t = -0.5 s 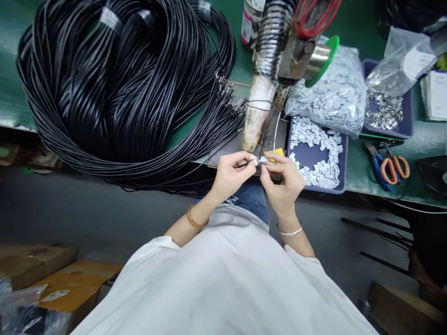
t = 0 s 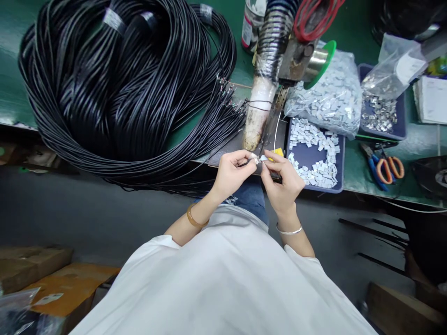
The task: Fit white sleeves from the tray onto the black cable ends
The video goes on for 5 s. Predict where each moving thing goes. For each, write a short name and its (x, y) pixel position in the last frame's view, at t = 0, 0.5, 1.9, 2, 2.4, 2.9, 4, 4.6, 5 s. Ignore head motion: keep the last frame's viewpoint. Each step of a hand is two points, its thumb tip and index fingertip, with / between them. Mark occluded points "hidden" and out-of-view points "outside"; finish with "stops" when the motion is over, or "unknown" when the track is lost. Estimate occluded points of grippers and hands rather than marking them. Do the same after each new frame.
left hand: (258, 163)/(256, 166) (258, 166)/(255, 169) (254, 165)/(259, 166) (254, 167)/(258, 168) (242, 167)/(247, 165) (250, 173)/(252, 176) (265, 173)/(257, 173) (267, 186)/(258, 183) (261, 175)/(255, 177)
right hand: (264, 166)/(263, 167) (263, 168)/(261, 168) (261, 168)/(260, 170) (264, 169)/(262, 170) (343, 172)/(351, 164) (297, 161)/(297, 165) (263, 172)/(261, 172) (260, 176)/(259, 177) (266, 180)/(262, 180)

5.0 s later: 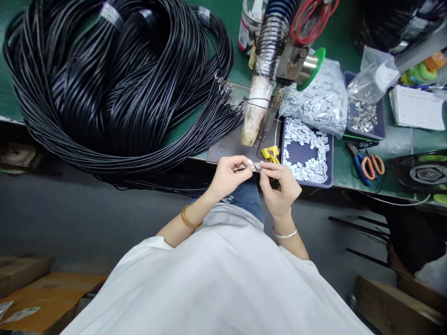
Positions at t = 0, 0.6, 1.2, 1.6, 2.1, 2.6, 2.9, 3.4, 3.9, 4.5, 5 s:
black cable: (239, 167) (238, 160) (239, 155) (240, 157) (239, 160) (241, 159) (241, 160) (239, 176) hidden hidden hidden
small white sleeve: (258, 166) (259, 157) (261, 152) (262, 153) (260, 156) (261, 156) (260, 157) (257, 182) hidden hidden hidden
black cable: hidden hidden hidden hidden hidden hidden hidden hidden hidden (189, 107) (244, 178)
thin metal pick: hidden (257, 164) hidden hidden hidden hidden hidden (308, 150) hidden hidden hidden
left hand: (259, 170)/(253, 172) (261, 158)/(255, 162) (256, 154)/(254, 159) (254, 157)/(254, 160) (254, 159)/(253, 163) (255, 159)/(255, 162) (254, 160)/(254, 162) (254, 177)/(255, 181) (223, 126)/(216, 116) (195, 123)/(195, 119) (263, 184)/(261, 191)
right hand: (263, 174)/(260, 174) (258, 169)/(257, 171) (261, 162)/(260, 163) (261, 160)/(260, 160) (299, 160)/(303, 153) (263, 162)/(260, 161) (262, 164)/(260, 164) (322, 161)/(325, 153) (287, 156)/(288, 159) (293, 155)/(294, 159) (289, 161)/(292, 166)

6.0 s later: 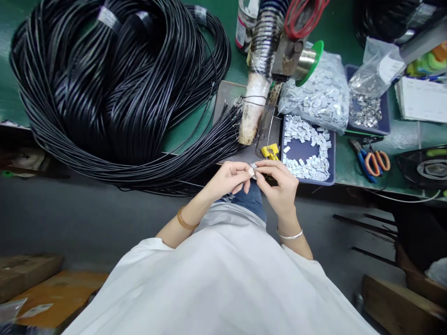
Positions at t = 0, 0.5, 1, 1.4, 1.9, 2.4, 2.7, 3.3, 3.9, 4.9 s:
black cable: (239, 173) (236, 165) (236, 161) (237, 156) (240, 156) (240, 158) (240, 159) hidden hidden hidden
small white sleeve: (254, 167) (259, 160) (256, 157) (260, 152) (260, 153) (259, 154) (260, 155) hidden hidden hidden
black cable: hidden hidden hidden hidden hidden hidden hidden hidden (218, 148) (238, 165)
left hand: (261, 174)/(253, 182) (256, 166)/(252, 167) (260, 158)/(254, 163) (255, 155)/(254, 158) (255, 157)/(254, 159) (256, 157)/(253, 160) (255, 159)/(255, 160) (234, 162)/(235, 162) (219, 149)/(221, 145) (260, 166)/(253, 169)
right hand: (257, 173)/(254, 172) (264, 171)/(261, 169) (261, 168)/(259, 168) (262, 163)/(261, 163) (262, 161)/(261, 161) (261, 160)/(260, 161) (259, 161)/(258, 163) (302, 152)/(304, 153) (290, 156)/(291, 156) (263, 164)/(261, 166)

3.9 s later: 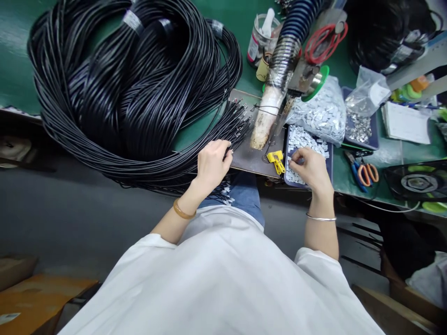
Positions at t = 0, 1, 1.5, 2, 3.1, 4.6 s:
black cable: (228, 151) (248, 168) (250, 171) (247, 166) (248, 159) (248, 162)
left hand: (228, 151)/(231, 148) (270, 169)/(261, 172) (272, 174)/(261, 182) (268, 170)/(260, 171) (268, 161)/(263, 163) (262, 162)/(264, 163)
right hand: (293, 163)/(294, 163) (271, 168)/(269, 170) (266, 173)/(263, 173) (274, 174)/(270, 171) (268, 171)/(267, 171) (267, 166)/(268, 167)

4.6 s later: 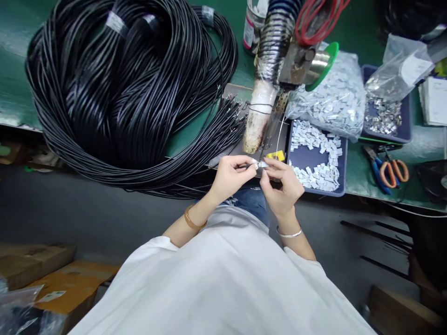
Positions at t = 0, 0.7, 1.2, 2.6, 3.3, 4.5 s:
black cable: hidden (226, 156) (232, 182) (241, 177) (240, 184) (243, 182)
thin metal pick: hidden (315, 159) (308, 153) hidden hidden hidden
left hand: (257, 167)/(260, 168) (231, 157)/(232, 153) (240, 187)/(242, 189) (264, 179)/(255, 186) (264, 188)/(251, 199) (261, 183)/(255, 187)
right hand: (263, 171)/(263, 173) (316, 168)/(319, 172) (310, 158)/(311, 164) (268, 174)/(264, 172) (263, 182)/(261, 181) (265, 180)/(261, 179)

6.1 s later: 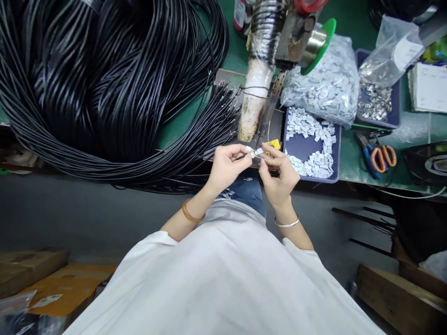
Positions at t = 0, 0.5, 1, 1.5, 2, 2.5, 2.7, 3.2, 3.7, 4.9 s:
small white sleeve: (259, 151) (259, 150) (260, 150) (261, 147) (260, 149) (257, 157) (257, 163) (258, 156) (258, 154) hidden
thin metal pick: (258, 158) (257, 159) (259, 156) (259, 156) hidden hidden hidden hidden hidden (290, 148)
left hand: (255, 156)/(253, 159) (256, 154)/(251, 158) (257, 154)/(253, 157) (254, 151)/(253, 156) (254, 154)/(253, 156) (254, 159)/(251, 164) (255, 166)/(250, 172) (255, 159)/(251, 165) (252, 157)/(253, 159) (210, 205)/(206, 213)
right hand: (263, 163)/(261, 163) (263, 167)/(262, 166) (264, 161)/(263, 163) (261, 160)/(261, 163) (261, 158)/(260, 161) (262, 160)/(260, 162) (260, 165)/(259, 168) (260, 162)/(259, 162) (257, 161)/(256, 164) (292, 153)/(292, 156)

